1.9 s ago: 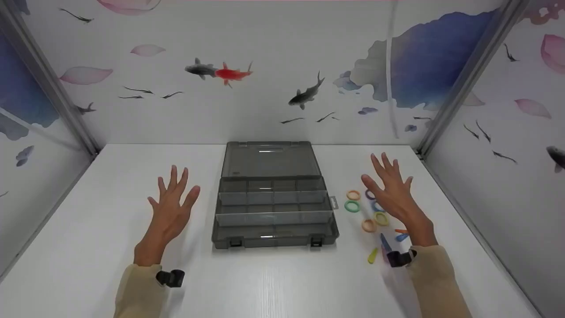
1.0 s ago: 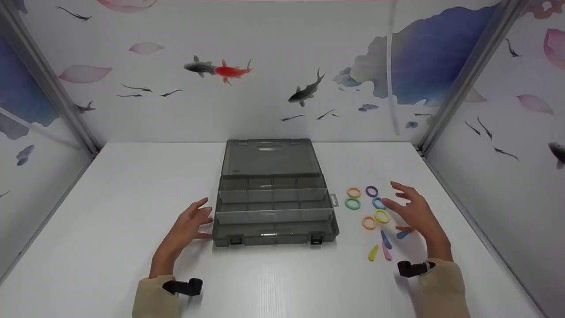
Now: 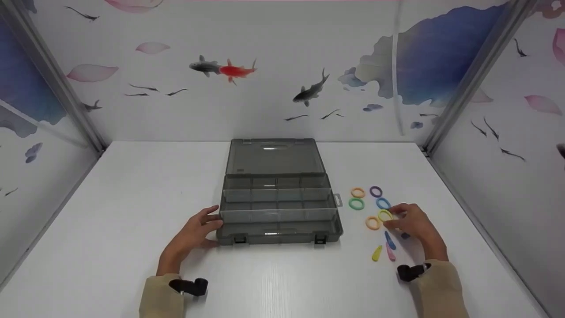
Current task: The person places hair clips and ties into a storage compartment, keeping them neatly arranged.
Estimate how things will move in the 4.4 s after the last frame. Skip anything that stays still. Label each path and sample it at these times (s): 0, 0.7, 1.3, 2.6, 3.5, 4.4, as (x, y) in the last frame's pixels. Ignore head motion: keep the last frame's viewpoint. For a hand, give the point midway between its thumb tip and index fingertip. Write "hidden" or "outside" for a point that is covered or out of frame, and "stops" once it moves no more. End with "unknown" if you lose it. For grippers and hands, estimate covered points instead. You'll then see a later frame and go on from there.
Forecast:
yellow hair tie: (385, 216) (385, 214) (377, 191) (301, 152) (249, 166) (235, 189)
right hand: (390, 218) (391, 218) (383, 193) (309, 158) (257, 170) (238, 182)

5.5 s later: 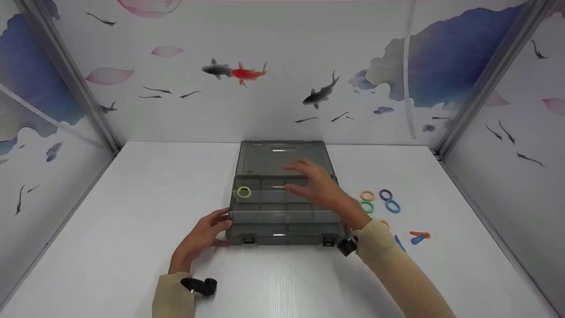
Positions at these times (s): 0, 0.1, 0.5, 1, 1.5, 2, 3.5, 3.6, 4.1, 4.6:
orange hair tie: (384, 223) (384, 223) (384, 223) (384, 223) (384, 223) (383, 226) (335, 177) (327, 174) (285, 171) (261, 177)
right hand: (288, 179) (296, 182) (335, 192) (373, 203) (383, 219) (384, 229) (339, 182) (331, 179) (290, 174) (266, 180)

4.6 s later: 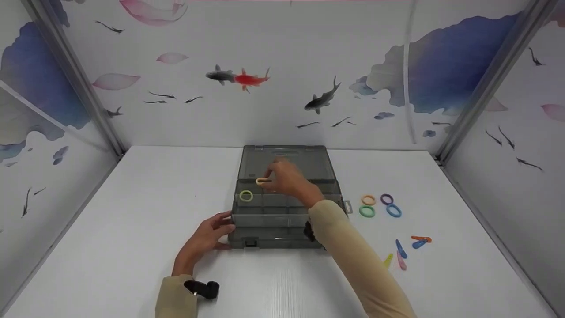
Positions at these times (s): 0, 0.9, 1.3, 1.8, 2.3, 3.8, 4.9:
orange hair tie: (263, 181) (258, 186) (254, 196) stops
right hand: (268, 184) (263, 187) (263, 182) (265, 177) (292, 178) (394, 202) (394, 208)

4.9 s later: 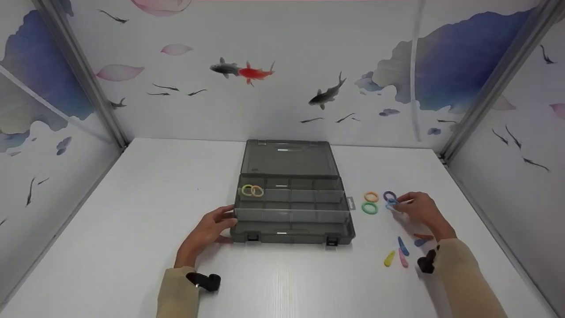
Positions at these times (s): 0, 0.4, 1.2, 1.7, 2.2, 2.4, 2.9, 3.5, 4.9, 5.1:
blue hair tie: (392, 205) (382, 178) (342, 158) (307, 165) (285, 173) (278, 174) (272, 180) (268, 181) (270, 189) (270, 189)
right hand: (397, 205) (387, 182) (348, 163) (314, 169) (292, 177) (286, 179) (280, 183) (277, 184) (325, 179) (338, 183)

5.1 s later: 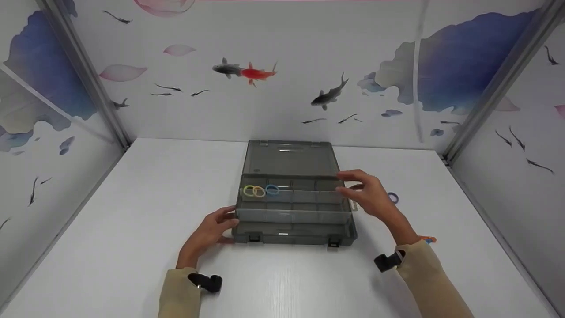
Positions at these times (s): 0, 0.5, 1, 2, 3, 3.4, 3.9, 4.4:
purple hair tie: (392, 198) (392, 198) (392, 198) (391, 196) (378, 163) (358, 153) (327, 157) (300, 168)
right hand: (340, 184) (375, 189) (394, 193) (394, 198) (381, 167) (363, 158) (332, 160) (306, 172)

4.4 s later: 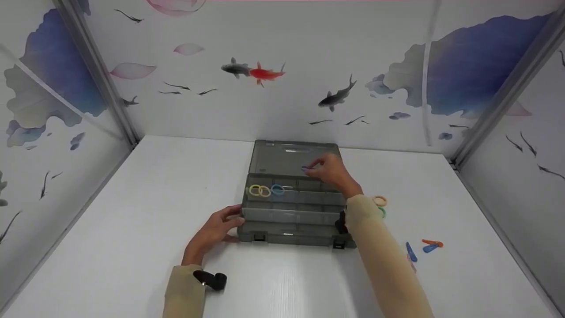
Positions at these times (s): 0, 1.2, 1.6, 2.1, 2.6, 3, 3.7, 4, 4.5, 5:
purple hair tie: (306, 169) (291, 193) stops
right hand: (312, 173) (296, 183) (296, 184) (322, 182) (371, 172) (386, 179) (383, 196) stops

